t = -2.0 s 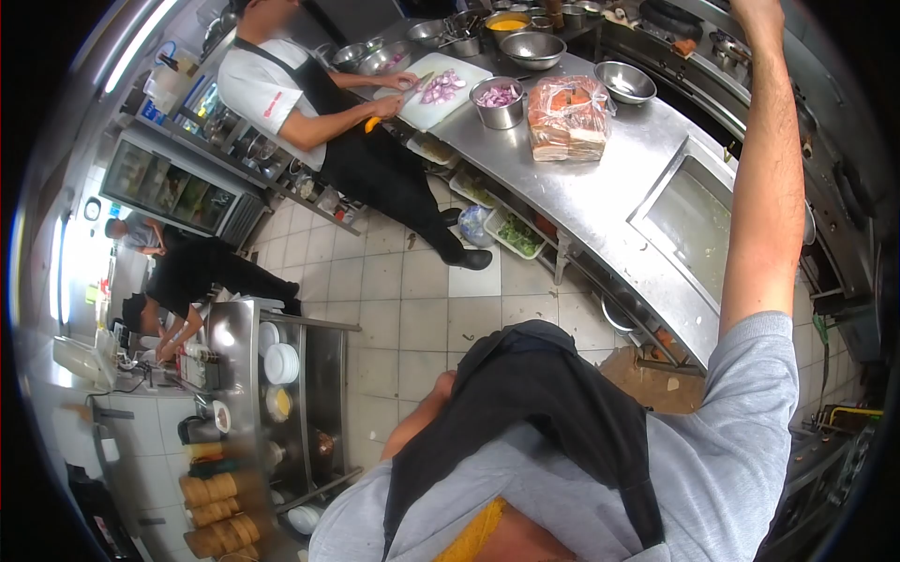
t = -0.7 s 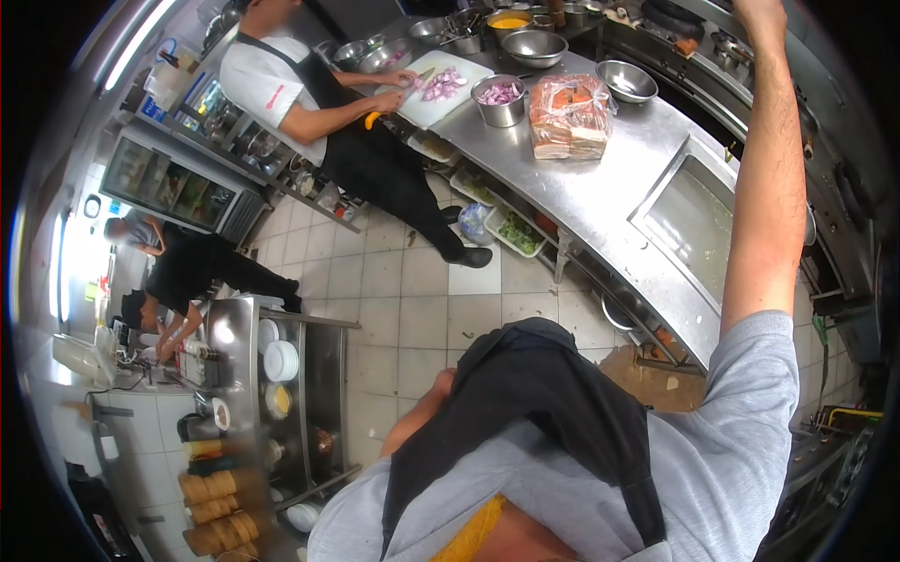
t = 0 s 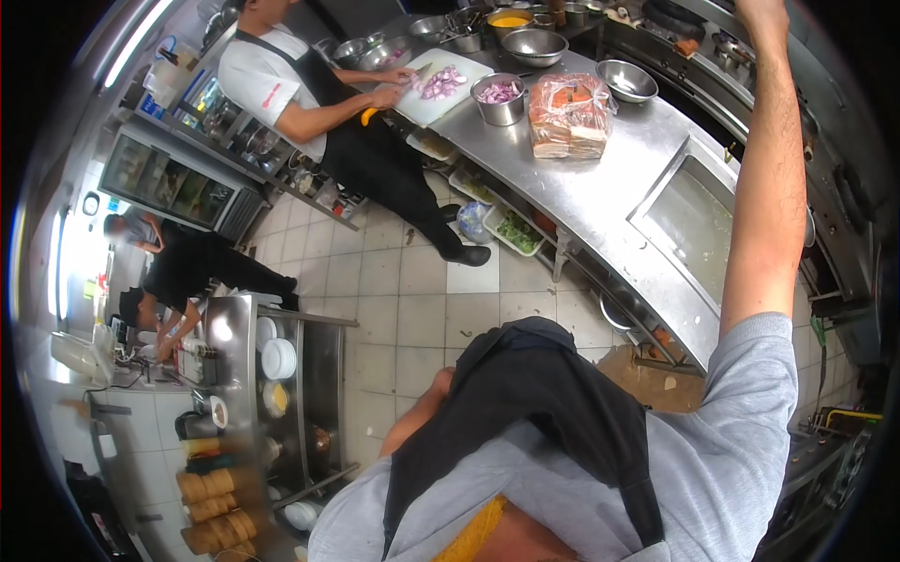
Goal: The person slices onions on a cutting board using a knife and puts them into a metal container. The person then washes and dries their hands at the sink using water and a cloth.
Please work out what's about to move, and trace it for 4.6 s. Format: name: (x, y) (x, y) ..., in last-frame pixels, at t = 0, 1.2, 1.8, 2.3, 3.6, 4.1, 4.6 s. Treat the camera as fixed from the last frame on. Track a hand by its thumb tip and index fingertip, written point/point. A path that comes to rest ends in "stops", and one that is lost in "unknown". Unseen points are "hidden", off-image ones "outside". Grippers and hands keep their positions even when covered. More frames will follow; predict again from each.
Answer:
left hand: (466, 372)/(460, 371) (458, 362)/(455, 363) (429, 343)/(431, 340) (470, 345)/(472, 347) (684, 433)/(682, 432) (711, 407)/(712, 407) (729, 404)/(729, 398)

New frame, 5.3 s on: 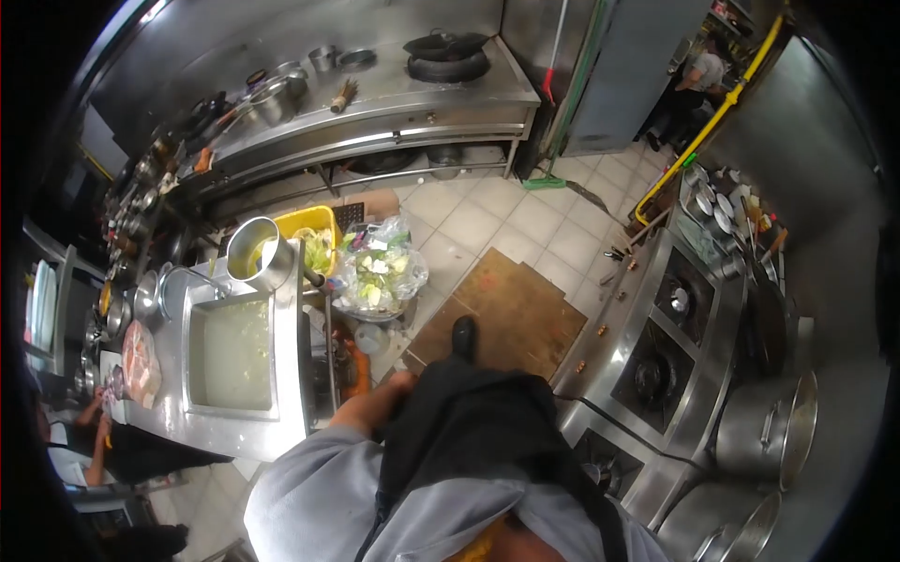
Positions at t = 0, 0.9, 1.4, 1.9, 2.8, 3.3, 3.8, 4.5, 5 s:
left hand: (419, 386)/(414, 384) (446, 261)/(445, 267) (392, 313)/(394, 319) (425, 209)/(429, 214) (368, 191)/(368, 197) (346, 180)/(352, 186) (343, 217)/(347, 220) (276, 217)/(283, 217) (227, 236)/(233, 239)
right hand: (528, 399)/(527, 404) (541, 296)/(541, 303) (529, 243)/(527, 249) (529, 183)/(530, 188) (442, 119)/(443, 124) (385, 120)/(383, 126) (325, 111)/(324, 117) (255, 160)/(258, 165) (206, 182)/(208, 187)

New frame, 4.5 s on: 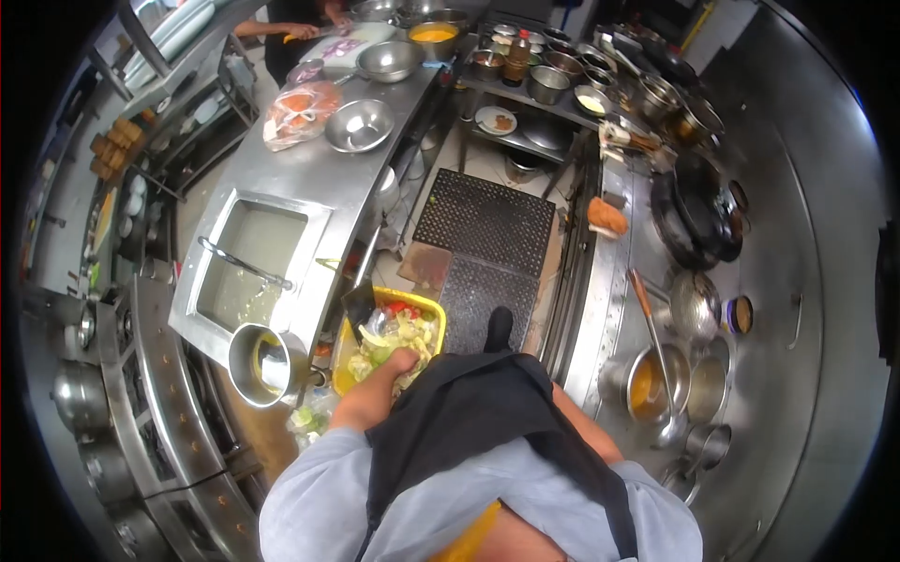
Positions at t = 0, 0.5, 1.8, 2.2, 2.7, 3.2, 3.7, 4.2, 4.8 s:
shallow steel bowl: (360, 126) (360, 126) (240, 168) stops
curved chrome faucet: (239, 263) (239, 263) (239, 263) (239, 263) (239, 263) (239, 263) (228, 278) (233, 265) (233, 265)
left hand: (417, 353)/(416, 362) (425, 267)/(426, 273) (261, 159)/(255, 162) (296, 153)/(290, 156) (324, 180)/(323, 184) (236, 297)/(232, 308) (235, 297)/(241, 296) (256, 244)/(254, 243) (206, 262)/(206, 267)
right hand: (523, 344)/(512, 347) (531, 236)/(527, 236) (480, 147)/(479, 151) (466, 140)/(463, 144) (420, 123)/(415, 128) (396, 132)/(390, 139) (278, 198)/(279, 208) (199, 266)/(210, 265) (197, 250)/(200, 256)

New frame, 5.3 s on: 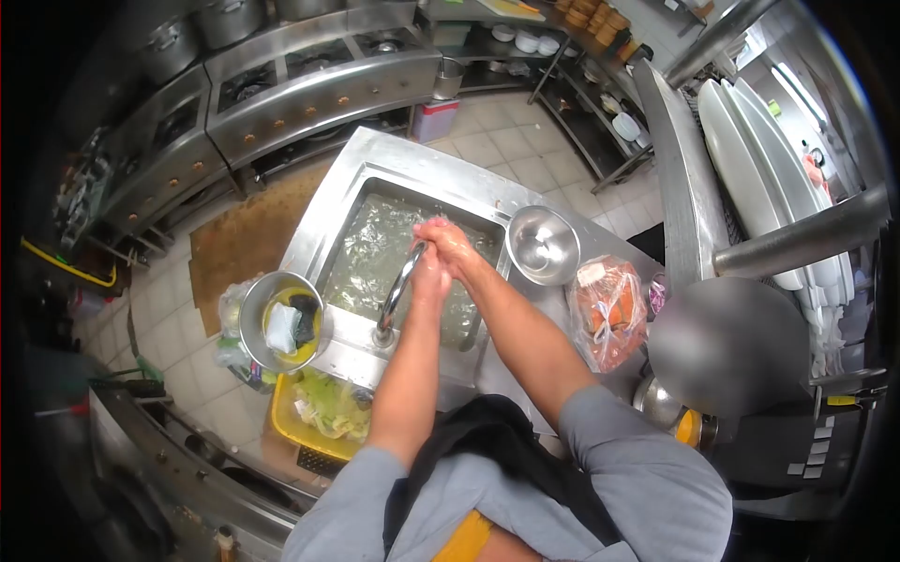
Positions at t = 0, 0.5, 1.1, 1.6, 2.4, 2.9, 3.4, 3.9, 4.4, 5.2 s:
curved chrome faucet: (401, 281) (401, 281) (379, 282) (366, 285) stops
pink cloth: hidden hidden (803, 164) (804, 159) (805, 149) (641, 463) (599, 450) (600, 442) (584, 444) (579, 447)
left hand: (430, 227)/(437, 217) (410, 361)/(418, 348) (374, 379)/(379, 371) (401, 429)/(403, 424) (517, 450)/(518, 438) (636, 523)/(665, 495) (636, 494)/(642, 470) (452, 505)/(439, 494) (449, 518)/(453, 520) (460, 526)/(452, 509)
right hand: (417, 222)/(414, 222) (396, 287)/(395, 294) (409, 324)/(404, 306) (560, 385)/(557, 361) (843, 190)/(837, 187) (632, 551)/(649, 533) (603, 505)/(627, 485) (607, 459)/(602, 448) (595, 462)/(590, 453) (592, 464)/(588, 455)

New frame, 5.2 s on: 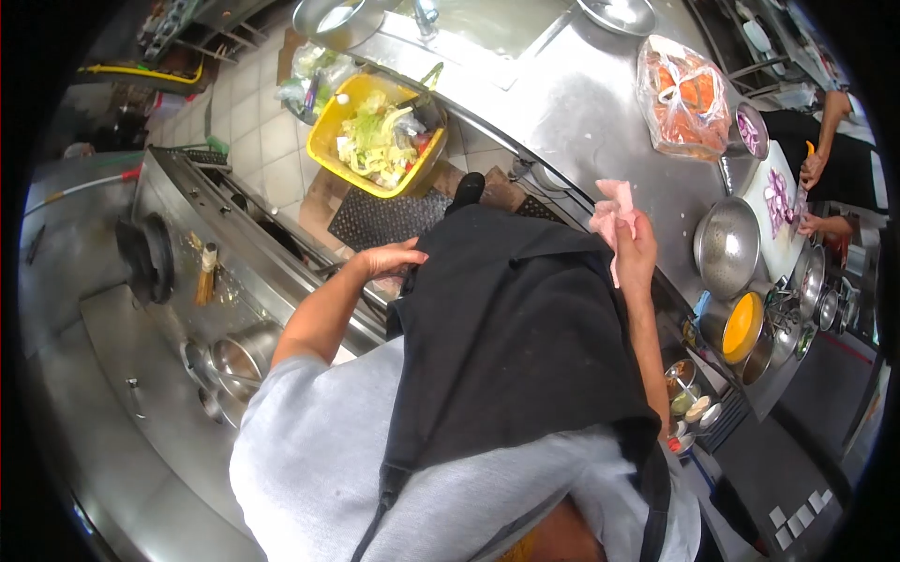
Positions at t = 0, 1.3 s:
left hand: (427, 255)/(434, 245) (408, 271)/(415, 267)

